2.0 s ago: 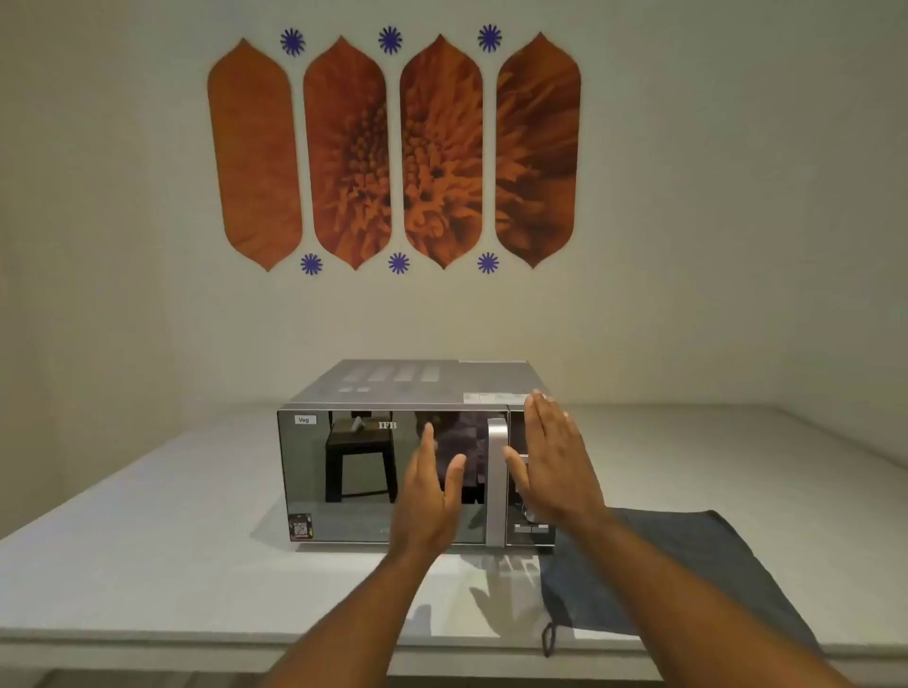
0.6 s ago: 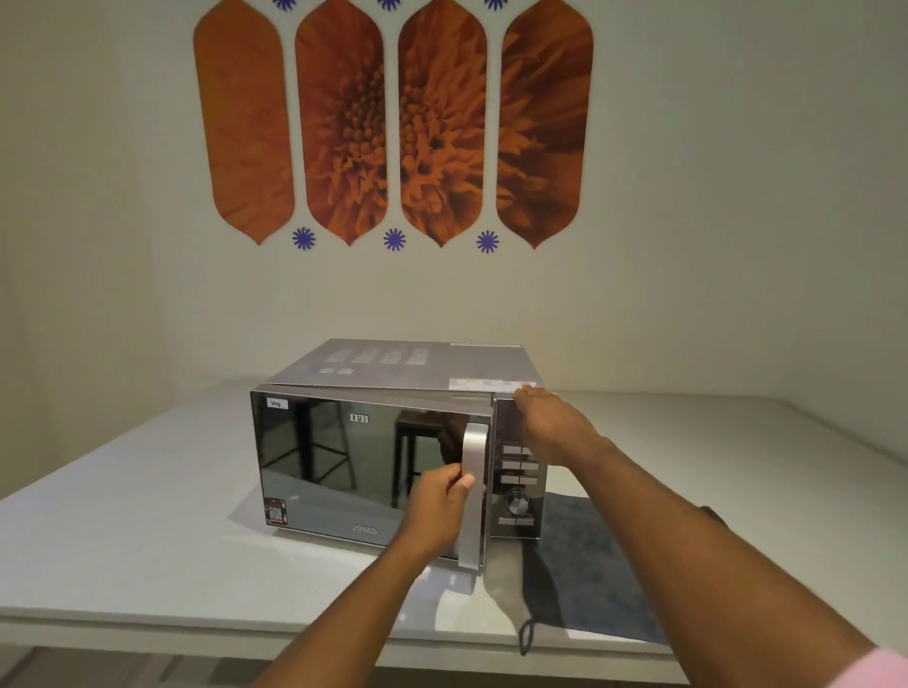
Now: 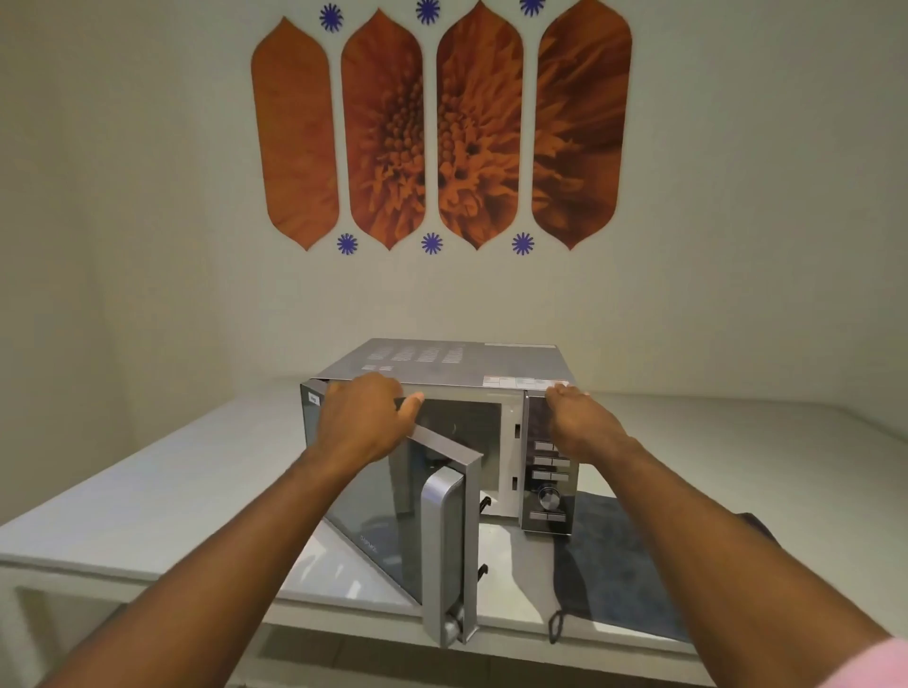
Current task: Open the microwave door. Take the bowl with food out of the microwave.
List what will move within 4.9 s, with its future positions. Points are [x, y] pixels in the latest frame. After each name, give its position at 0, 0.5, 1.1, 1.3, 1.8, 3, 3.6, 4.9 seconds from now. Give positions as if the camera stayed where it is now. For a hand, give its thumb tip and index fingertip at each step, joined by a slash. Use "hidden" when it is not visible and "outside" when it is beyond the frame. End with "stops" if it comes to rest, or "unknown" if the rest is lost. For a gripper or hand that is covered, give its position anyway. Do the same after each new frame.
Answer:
mirrored microwave door with silver handle: [380, 496] [337, 531] [253, 550] [237, 546] [224, 522] stops
glass bowl with orange food: hidden [434, 446] [434, 446] [434, 446] [434, 446] [427, 445] [430, 443] [601, 540]
left hand: [416, 388]/[400, 415] [405, 388]/[353, 438] [345, 395]/[294, 426] [340, 406]/[287, 447] [361, 425]/[338, 425] [402, 422]/[406, 427] [404, 432]/[411, 431] [575, 545]/[570, 517]
right hand: [549, 420]/[551, 399] [549, 422]/[551, 400] [547, 427]/[551, 399] [544, 432]/[549, 400] [496, 435]/[498, 400] [444, 420]/[443, 424] [448, 423]/[439, 431] [631, 546]/[624, 538]

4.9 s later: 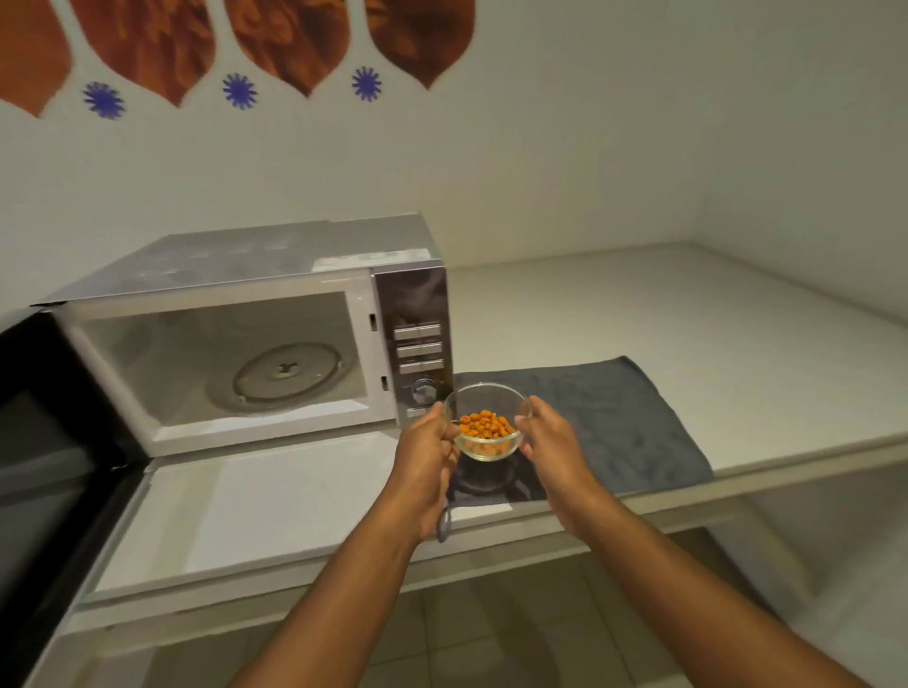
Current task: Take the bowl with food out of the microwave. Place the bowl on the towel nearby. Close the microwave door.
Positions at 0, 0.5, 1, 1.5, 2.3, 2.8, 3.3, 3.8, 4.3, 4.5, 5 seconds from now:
mirrored microwave door with silver handle: [45, 475] [45, 475] [45, 475] [45, 475] outside [27, 546] [177, 435] [211, 386] [211, 380] stops
glass bowl with orange food: [487, 421] [554, 418] stops
left hand: [455, 438]/[450, 406] [528, 420]/[532, 403] [524, 423]/[509, 407] [406, 319]/[411, 291] outside outside [151, 314]/[153, 351] [202, 352]/[208, 289] [208, 349]/[214, 285] [209, 346]/[217, 287] [215, 343]/[223, 285]
right hand: [515, 422]/[506, 417] [581, 418]/[580, 414] [606, 421]/[630, 398] [499, 310]/[537, 254] [361, 304]/[381, 269] [366, 299]/[382, 274] [355, 268]/[375, 289] [358, 285]/[378, 280] [366, 278]/[381, 274] [367, 276]/[383, 276] [370, 268]/[385, 282]

